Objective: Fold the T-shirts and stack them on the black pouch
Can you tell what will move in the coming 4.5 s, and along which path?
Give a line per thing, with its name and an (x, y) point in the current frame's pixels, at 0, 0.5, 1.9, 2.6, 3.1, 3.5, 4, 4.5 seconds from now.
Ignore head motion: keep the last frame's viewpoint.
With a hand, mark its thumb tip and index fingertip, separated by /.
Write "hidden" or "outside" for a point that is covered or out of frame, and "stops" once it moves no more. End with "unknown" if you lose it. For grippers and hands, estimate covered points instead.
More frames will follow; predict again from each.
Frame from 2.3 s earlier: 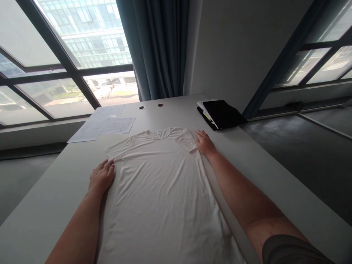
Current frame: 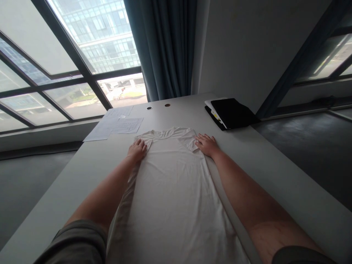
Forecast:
white T-shirt: (171, 187) (173, 188) (174, 185) (174, 187) (166, 184) (167, 191) (164, 199) (163, 203)
left hand: (146, 146)/(144, 140) (149, 145)/(146, 139) (149, 143)/(145, 138) (151, 137)/(148, 132) (138, 183)/(138, 167) (136, 227)/(136, 206) (113, 245)/(115, 227) (104, 256)/(107, 254)
right hand: (196, 143)/(194, 137) (192, 145)/(189, 138) (181, 135)/(184, 128) (181, 136)/(183, 129) (189, 163)/(188, 149) (201, 216)/(196, 195) (210, 235)/(203, 210) (209, 236)/(201, 214)

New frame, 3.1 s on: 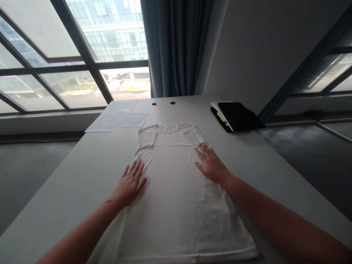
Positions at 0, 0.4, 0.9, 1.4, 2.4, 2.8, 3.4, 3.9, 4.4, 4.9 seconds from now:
white T-shirt: (173, 180) (175, 187) (172, 194) (172, 198) (163, 198) (168, 198) (186, 197) (185, 195) (184, 191) (183, 191)
left hand: (145, 177)/(145, 162) (143, 221)/(143, 200) (121, 237)/(121, 220) (114, 248)/(115, 246) (111, 257)/outside outside outside (169, 231)/(169, 222) (173, 223)/(174, 198) (174, 227)/(171, 198)
right hand: (197, 161)/(195, 148) (207, 212)/(203, 192) (216, 230)/(210, 207) (216, 231)/(208, 210) (139, 139)/(142, 137) (144, 132)/(145, 133) (165, 135)/(164, 133) (161, 135)/(162, 129) (157, 137)/(161, 130) (158, 136)/(160, 130)

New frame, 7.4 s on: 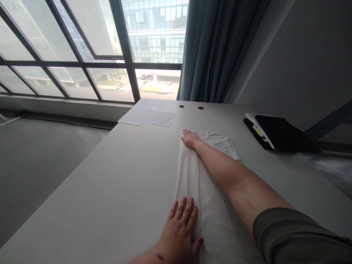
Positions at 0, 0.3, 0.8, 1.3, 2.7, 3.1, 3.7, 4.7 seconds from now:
white T-shirt: (207, 195) (204, 192) (207, 192) (211, 201) (215, 210) (202, 203) (199, 200) (196, 197)
left hand: (199, 241)/(199, 206) (198, 238)/(196, 204) (195, 236)/(195, 203) (185, 243)/(187, 215) outside outside outside (199, 251)/(208, 253)
right hand: (182, 136)/(183, 130) (180, 133)/(182, 127) (189, 128)/(191, 122) (226, 147)/(224, 141) unknown

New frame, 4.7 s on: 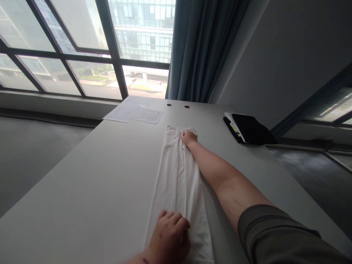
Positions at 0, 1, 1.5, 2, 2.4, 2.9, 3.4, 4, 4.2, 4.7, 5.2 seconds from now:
white T-shirt: (180, 187) (179, 189) (179, 189) (179, 186) (181, 188) (180, 191) (177, 183) (182, 186) (183, 192) (183, 193) (189, 203)
left hand: (180, 232)/(187, 232) (179, 232)/(183, 233) (176, 230)/(179, 230) outside/(213, 234) outside/(224, 257) (178, 162)/(176, 152) (172, 152)/(170, 142) (156, 239)/(166, 223) (155, 251)/(162, 243) (146, 237)/(160, 225) (157, 248)/(163, 239)
right hand: (183, 135)/(183, 136) (183, 146)/(185, 147) (182, 148)/(182, 147) (189, 159)/(186, 151) (191, 151)/(190, 143) (190, 145)/(190, 138) (193, 142)/(193, 135) (201, 236)/(190, 217) outside/(194, 246) (212, 245)/(198, 238) outside/(215, 262)

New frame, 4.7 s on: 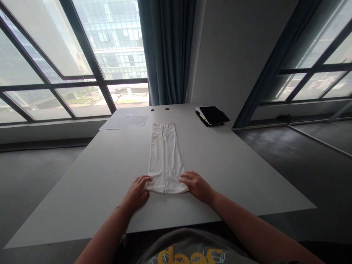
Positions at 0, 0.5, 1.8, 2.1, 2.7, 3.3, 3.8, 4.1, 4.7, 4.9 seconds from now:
white T-shirt: (166, 160) (167, 161) (167, 155) (168, 159) (171, 176) (170, 176) (171, 171) (171, 176) stops
left hand: (146, 191)/(154, 183) (151, 188)/(156, 185) (162, 163)/(162, 156) (163, 169)/(164, 161) (154, 150)/(154, 145) (154, 138)/(154, 133) (154, 139)/(152, 138) (154, 161)/(156, 157) (154, 163)/(157, 163) (154, 167)/(157, 168)
right hand: (188, 184)/(179, 182) (188, 182)/(186, 186) (175, 163)/(173, 156) (174, 171)/(172, 161) (179, 149)/(178, 144) (178, 136)/(175, 134) (178, 138)/(178, 138) (182, 157)/(177, 154) (183, 160)/(181, 161) (185, 164)/(182, 165)

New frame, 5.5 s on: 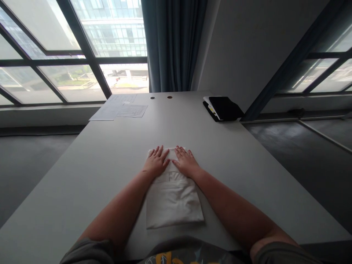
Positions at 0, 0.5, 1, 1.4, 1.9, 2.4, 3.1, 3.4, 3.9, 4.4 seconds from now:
white T-shirt: (173, 188) (172, 186) (173, 186) (173, 185) (173, 186) (172, 184) (171, 182) (170, 184) (172, 179) (171, 169)
left hand: (168, 160)/(169, 150) (146, 156)/(150, 151) (150, 150)/(152, 149) (151, 151)/(151, 150) (163, 156)/(164, 151) (159, 170)/(162, 163) (149, 208)/(155, 207) (152, 208)/(160, 198) (153, 188)/(155, 185) (155, 153)/(153, 160)
right hand: (172, 160)/(173, 150) (184, 153)/(182, 147) (187, 150)/(185, 147) (186, 150)/(185, 149) (178, 154)/(176, 147) (183, 165)/(178, 159) (197, 205)/(185, 202) (192, 205)/(183, 201) (198, 184)/(194, 189) (186, 155)/(187, 159)

